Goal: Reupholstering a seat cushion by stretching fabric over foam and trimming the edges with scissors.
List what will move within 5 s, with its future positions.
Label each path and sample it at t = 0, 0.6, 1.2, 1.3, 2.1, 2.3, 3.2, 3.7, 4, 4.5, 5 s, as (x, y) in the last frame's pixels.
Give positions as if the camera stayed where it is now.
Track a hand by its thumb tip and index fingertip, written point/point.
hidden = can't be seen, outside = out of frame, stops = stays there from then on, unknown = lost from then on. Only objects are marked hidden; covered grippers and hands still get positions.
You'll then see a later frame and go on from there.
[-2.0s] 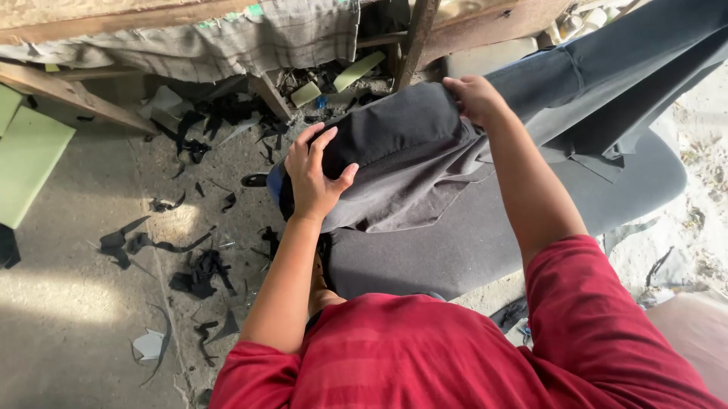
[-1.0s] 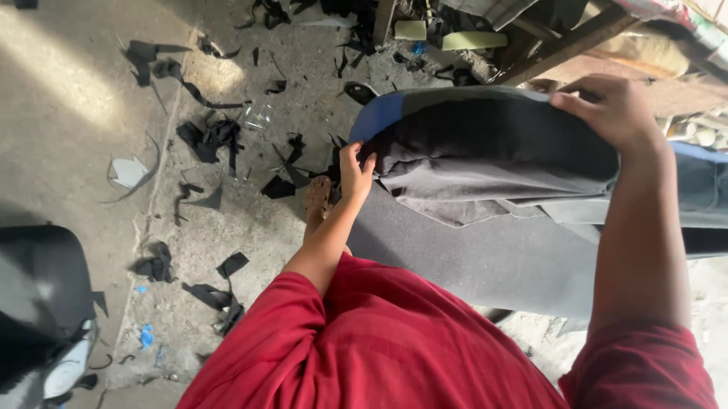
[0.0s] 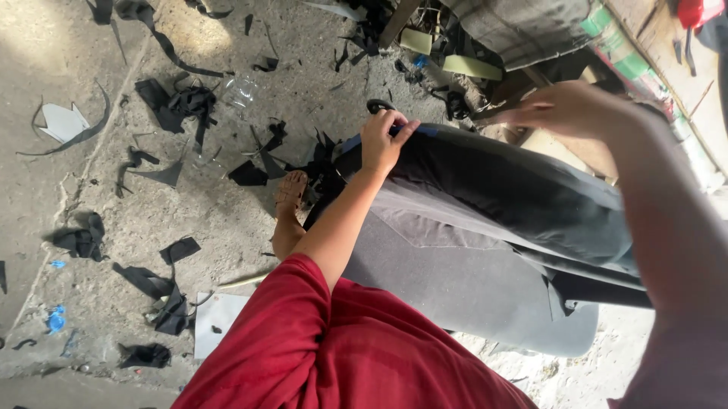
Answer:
black fabric seat cover: (523, 204) (500, 191) (494, 195) (494, 195) (496, 196) (487, 191) (484, 186) (488, 184) (488, 185) (490, 190) (495, 201)
gold thumbtack: hidden hidden hidden hidden hidden hidden hidden (425, 114) (424, 120) (427, 130) hidden
left hand: (417, 124)/(405, 129) (423, 114)/(404, 122) (351, 163)/(352, 139) (354, 159)/(355, 147) (355, 139)/(348, 135) (376, 130)/(379, 133) (435, 135)/(434, 124) (436, 141)/(423, 117) (436, 141)/(423, 118) (431, 147)/(426, 121) (434, 145)/(432, 120)
right hand: (502, 120)/(503, 117) (437, 146)/(449, 138) (436, 146)/(438, 140) (433, 145)/(436, 138) (434, 138)/(443, 138) (432, 138)/(442, 140) (441, 101)/(434, 104) (433, 123)/(434, 120) (431, 129)/(436, 129) (435, 141)/(439, 136) (439, 142)/(443, 139)

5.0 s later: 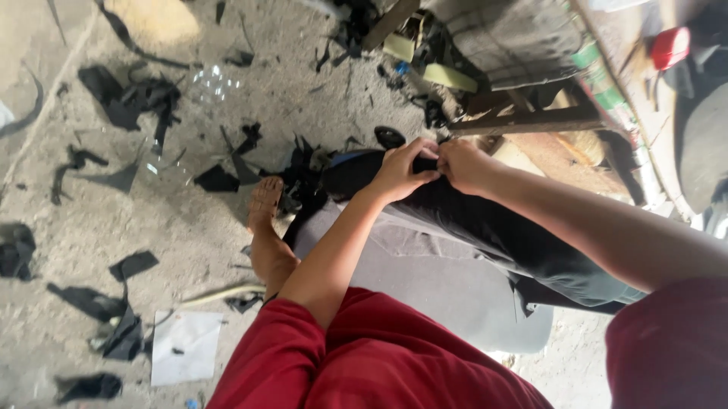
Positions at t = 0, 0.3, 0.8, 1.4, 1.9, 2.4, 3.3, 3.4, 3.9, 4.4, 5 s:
black fabric seat cover: (495, 233) (502, 228) (591, 255) (560, 262) (645, 312) (645, 321) (627, 307) (624, 302) (624, 301) (627, 304) (662, 326)
left hand: (440, 177)/(438, 151) (442, 174)/(437, 149) (436, 172)/(429, 150) (436, 169)/(430, 153) (600, 288)/(625, 235) (602, 237)/(595, 229) (610, 230)/(609, 226) (607, 227)/(602, 221) (619, 232)/(616, 219) (617, 261)/(622, 253) (612, 240)/(609, 226)
right hand: (436, 168)/(439, 164) (433, 166)/(445, 154) (424, 165)/(436, 160) (514, 159)/(514, 161) (587, 280)/(595, 226) (613, 238)/(608, 227) (623, 231)/(592, 219) (622, 220)/(595, 222) (598, 205)/(581, 208) (575, 197)/(572, 210) (659, 261)/(651, 251)

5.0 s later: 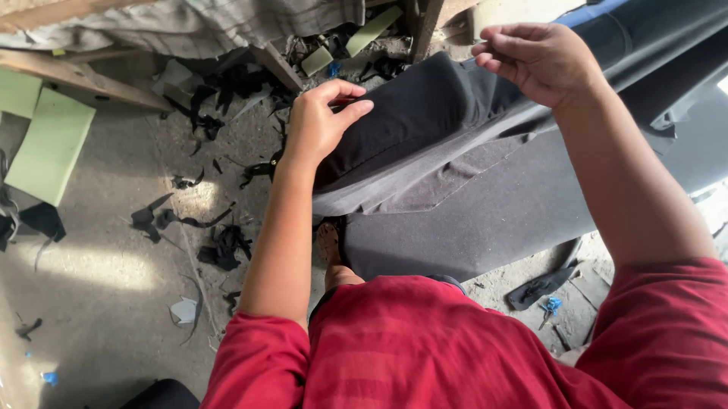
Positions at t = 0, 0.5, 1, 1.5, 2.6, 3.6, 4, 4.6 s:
black fabric seat cover: (535, 108) (485, 123) (478, 119) (470, 125) (464, 132) (613, 79) (623, 79) (615, 78)
gold thumbtack: hidden (369, 93) (367, 89) (371, 110) (385, 108) hidden hidden hidden
left hand: (371, 105)/(364, 94) (373, 114)/(353, 111) (378, 108)/(363, 110) (355, 126)/(365, 104) (361, 115)/(363, 114) (378, 97)/(365, 98) (394, 79)/(371, 113) (416, 75)/(387, 62)
right hand: (495, 40)/(487, 38) (365, 88)/(390, 93) (379, 92)/(372, 80) (377, 112)/(369, 105) (387, 108)/(386, 107) (482, 106)/(474, 84) (476, 101)/(470, 68) (468, 103)/(466, 65)

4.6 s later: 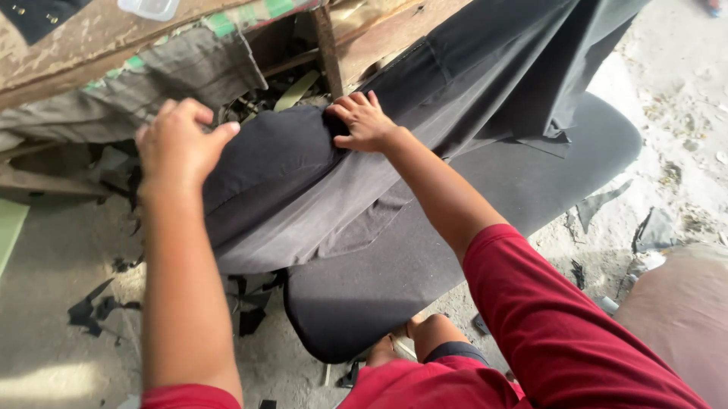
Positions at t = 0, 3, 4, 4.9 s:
left hand: (236, 125)/(211, 119) (352, 103)/(345, 107) (378, 125)/(353, 119) (419, 77)/(407, 65)

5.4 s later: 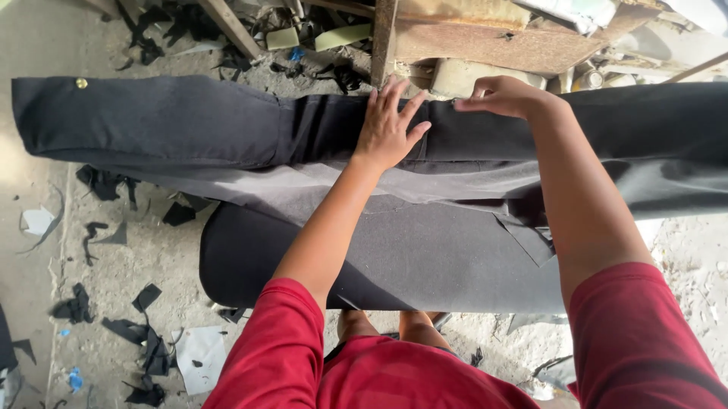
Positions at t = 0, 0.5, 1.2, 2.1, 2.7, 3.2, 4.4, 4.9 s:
black fabric seat cover: (427, 148) (421, 153) (416, 154) (410, 156) (395, 149) (405, 150) (391, 163) (403, 161)
left hand: (426, 121)/(420, 91) (369, 130)/(347, 106) (385, 134)/(356, 103) (345, 136)/(325, 121) (253, 140)/(251, 94) (281, 121)/(256, 82) (236, 102)/(194, 71) (314, 150)/(303, 124)
right hand: (456, 106)/(475, 107) (442, 113)/(468, 111) (433, 118)/(468, 110) (433, 113)/(468, 113) (342, 103)/(352, 84) (286, 119)/(304, 107) (282, 124)/(302, 113) (287, 118)/(296, 106)

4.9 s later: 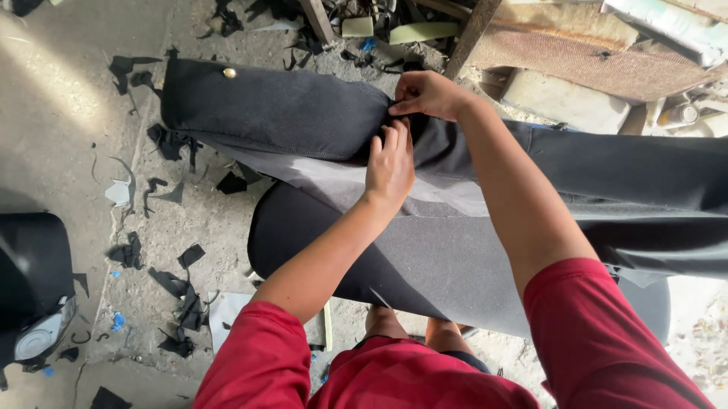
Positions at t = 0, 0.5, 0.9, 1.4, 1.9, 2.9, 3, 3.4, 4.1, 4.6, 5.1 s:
gold thumbtack: hidden hidden hidden hidden (474, 70) (413, 102) (408, 112) (407, 115) (407, 112) (407, 110) hidden
left hand: (408, 151)/(402, 123) (412, 102)/(410, 103) (410, 95)/(409, 97) (409, 151)/(410, 122) (407, 94)/(400, 110) (395, 111)/(396, 89) (394, 98)/(397, 88) (395, 86)/(398, 87) (395, 84)/(399, 91) (396, 86)/(397, 85) (400, 111)/(395, 94)
right hand: (390, 115)/(400, 104) (431, 123)/(449, 111) (429, 114)/(439, 99) (417, 124)/(427, 103) (491, 94)/(483, 79) (417, 110)/(413, 102) (413, 113)/(411, 103) (410, 116)/(407, 112) (411, 116)/(409, 114) (418, 112)/(419, 102) (414, 152)/(431, 95)

